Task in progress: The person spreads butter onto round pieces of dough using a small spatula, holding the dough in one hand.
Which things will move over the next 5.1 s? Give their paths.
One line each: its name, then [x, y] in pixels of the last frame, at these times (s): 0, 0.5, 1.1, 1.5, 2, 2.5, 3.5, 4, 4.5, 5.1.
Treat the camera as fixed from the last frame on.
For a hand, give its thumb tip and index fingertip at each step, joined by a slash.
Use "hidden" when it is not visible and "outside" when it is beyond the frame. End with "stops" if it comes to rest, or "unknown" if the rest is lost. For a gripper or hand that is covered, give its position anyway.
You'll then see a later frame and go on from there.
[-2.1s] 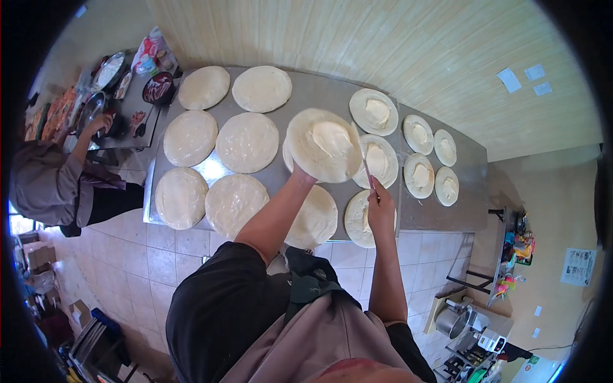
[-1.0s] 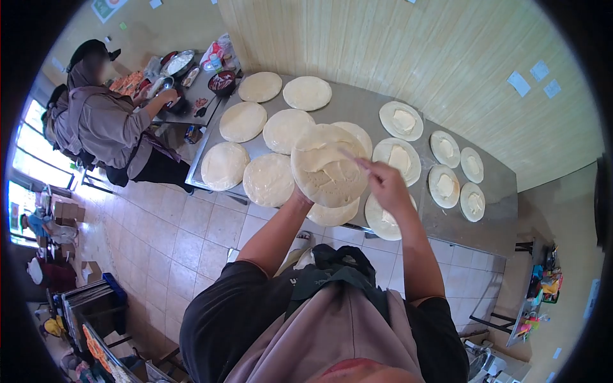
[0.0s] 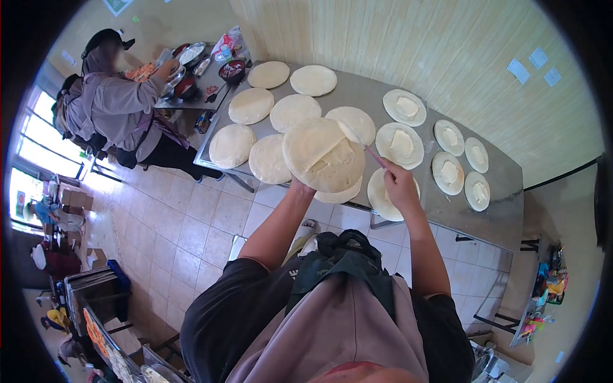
spatula with pink handle: [366, 147] [370, 151] [361, 174] [334, 171] [337, 159] [373, 146] [336, 147] [364, 137] [385, 133] [381, 145]
round dough with butter: [324, 155] [323, 153] [321, 150] [328, 154] [336, 160] [330, 153] [338, 155] [344, 153] [345, 152] [334, 150]
right hand: [385, 173]/[379, 158] [390, 179]/[384, 164] [386, 207]/[378, 191] [377, 188]/[361, 172] [384, 167]/[367, 156] [404, 174]/[396, 161] [376, 159]/[364, 147] [391, 153]/[382, 140] [412, 153]/[405, 140] [405, 165]/[398, 152]

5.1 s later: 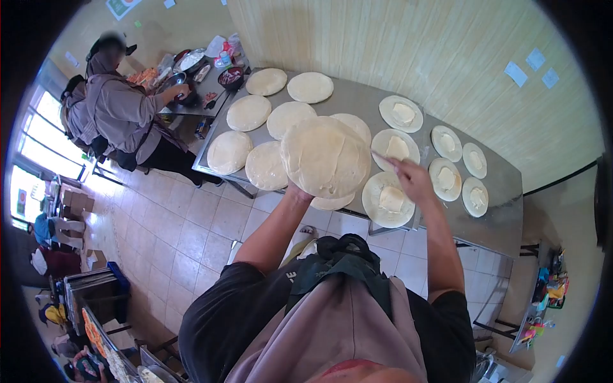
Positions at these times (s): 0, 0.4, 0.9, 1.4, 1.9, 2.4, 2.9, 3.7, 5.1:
spatula with pink handle: [373, 152] [382, 148] [359, 191] [389, 182] [381, 181] [354, 182] [353, 129] [372, 144] [353, 181]
round dough with butter: [326, 157] [325, 155] [317, 150] [308, 147] [303, 152] [310, 155] [320, 167] [352, 172] [331, 161]
left hand: [296, 143]/[321, 132] [296, 141]/[324, 131] [287, 139]/[313, 126] [276, 138]/[301, 121] [274, 143]/[299, 128] [280, 145]/[305, 130] [294, 152]/[321, 140] [329, 148]/[361, 146] [304, 144]/[331, 137]
right hand: [397, 172]/[390, 159] [408, 179]/[401, 166] [391, 212]/[383, 197] [413, 209]/[408, 192] [415, 204]/[407, 189] [399, 195]/[386, 180] [385, 137]/[376, 130] [402, 167]/[396, 155] [389, 203]/[379, 189]

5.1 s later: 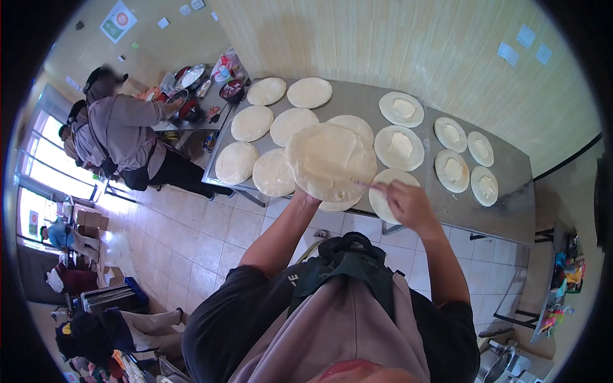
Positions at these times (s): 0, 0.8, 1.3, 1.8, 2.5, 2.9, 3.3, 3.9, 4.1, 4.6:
spatula with pink handle: [352, 180] [392, 169] [395, 183] [389, 174] [339, 167] [368, 133] [376, 165] [387, 175] [373, 200] [389, 159]
round dough with butter: [330, 162] [332, 154] [327, 150] [320, 153] [341, 167] [330, 166] [313, 149] [329, 147] [324, 152] [329, 154]
left hand: [303, 148]/[328, 139] [305, 141]/[331, 130] [295, 140]/[318, 123] [290, 143]/[313, 126] [313, 150]/[343, 138] [304, 152]/[331, 140] [283, 147]/[303, 131] [299, 139]/[323, 123] [294, 143]/[317, 127] [295, 146]/[317, 131]
right hand: [390, 198]/[379, 185] [413, 197]/[409, 182] [419, 214]/[415, 197] [418, 201]/[413, 184] [391, 170]/[376, 160] [401, 138]/[394, 135] [404, 199]/[399, 183] [406, 215]/[405, 199] [403, 227]/[399, 210] [408, 186]/[406, 173]

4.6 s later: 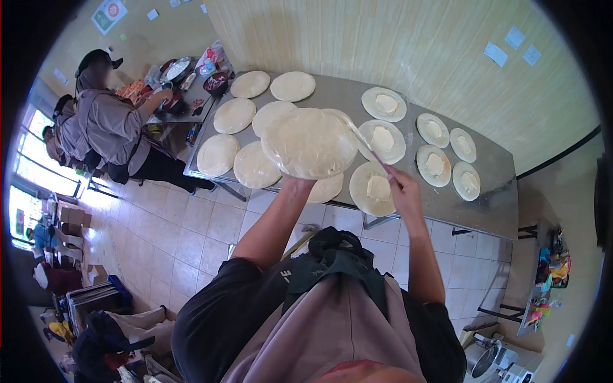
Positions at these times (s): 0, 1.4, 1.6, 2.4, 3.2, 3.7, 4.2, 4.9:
spatula with pink handle: [370, 149] [426, 178] [426, 171] [442, 195] [409, 197] [393, 186] [393, 176] [393, 185]
round dough with butter: [309, 144] [338, 92] stops
round dough with butter: [376, 189] [376, 189] [376, 189] [376, 189] [386, 185] [374, 179] [381, 178] [381, 175]
left hand: [276, 136]/[298, 121] [308, 73]/[326, 83] [308, 65]/[316, 79] [344, 197]/[363, 206] [374, 172]/[389, 166] [360, 169]/[381, 162] [366, 163]/[388, 157] [364, 161]/[388, 155]
right hand: [388, 176]/[386, 163] [421, 198]/[425, 194] [422, 191]/[426, 188] [444, 218]/[443, 211] [416, 217]/[415, 204] [409, 209]/[403, 196] [420, 197]/[411, 182] [415, 207]/[408, 192]

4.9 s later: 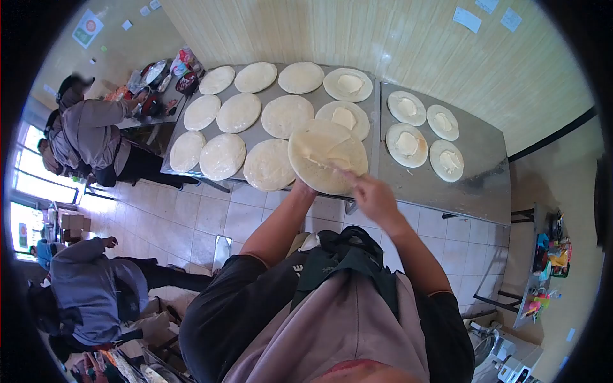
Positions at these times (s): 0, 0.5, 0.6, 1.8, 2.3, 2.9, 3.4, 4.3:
spatula with pink handle: [331, 167] [332, 173] [324, 184] [362, 192] [347, 127] [386, 151] [393, 163] [352, 135]
round dough with butter: [328, 157] [320, 155] [318, 156] [314, 154] [329, 156] [323, 149] [317, 144] [317, 159]
left hand: [300, 144]/[327, 135] [292, 145]/[313, 135] [292, 145]/[313, 134] [285, 138]/[305, 128] [301, 140]/[327, 131] unknown
right hand: [358, 189]/[349, 173] [360, 195]/[351, 184] [361, 198]/[349, 185] [397, 212]/[383, 194] [381, 147]/[369, 133] [418, 171]/[410, 160] [419, 184]/[412, 169] [381, 160]/[371, 146]

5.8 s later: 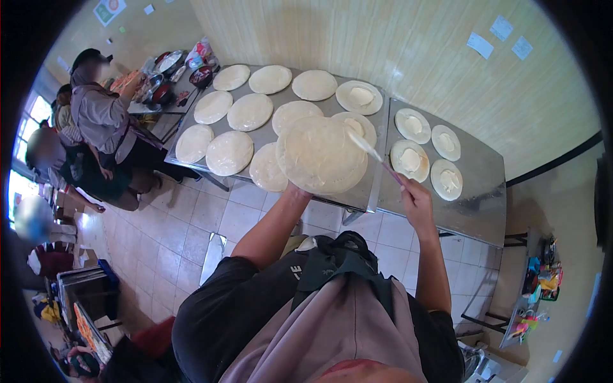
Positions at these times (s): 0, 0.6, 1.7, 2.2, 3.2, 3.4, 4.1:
spatula with pink handle: [380, 160] [371, 190] [387, 175] [359, 178] [377, 194] [389, 149] [349, 161]
round dough with butter: [322, 155] [325, 146] [322, 140] [336, 151] [326, 150] [351, 163] [336, 167]
left hand: [298, 140]/[321, 130] [298, 134]/[323, 122] [300, 127]/[321, 115] [315, 136]/[341, 127] [305, 139]/[327, 129] [336, 143]/[363, 141] [316, 148]/[344, 144]
right hand: [402, 191]/[397, 174] [398, 216]/[392, 197] [413, 203]/[407, 183] [405, 195]/[391, 178] [404, 217]/[398, 201] [415, 179]/[411, 163] [378, 185]/[370, 171]

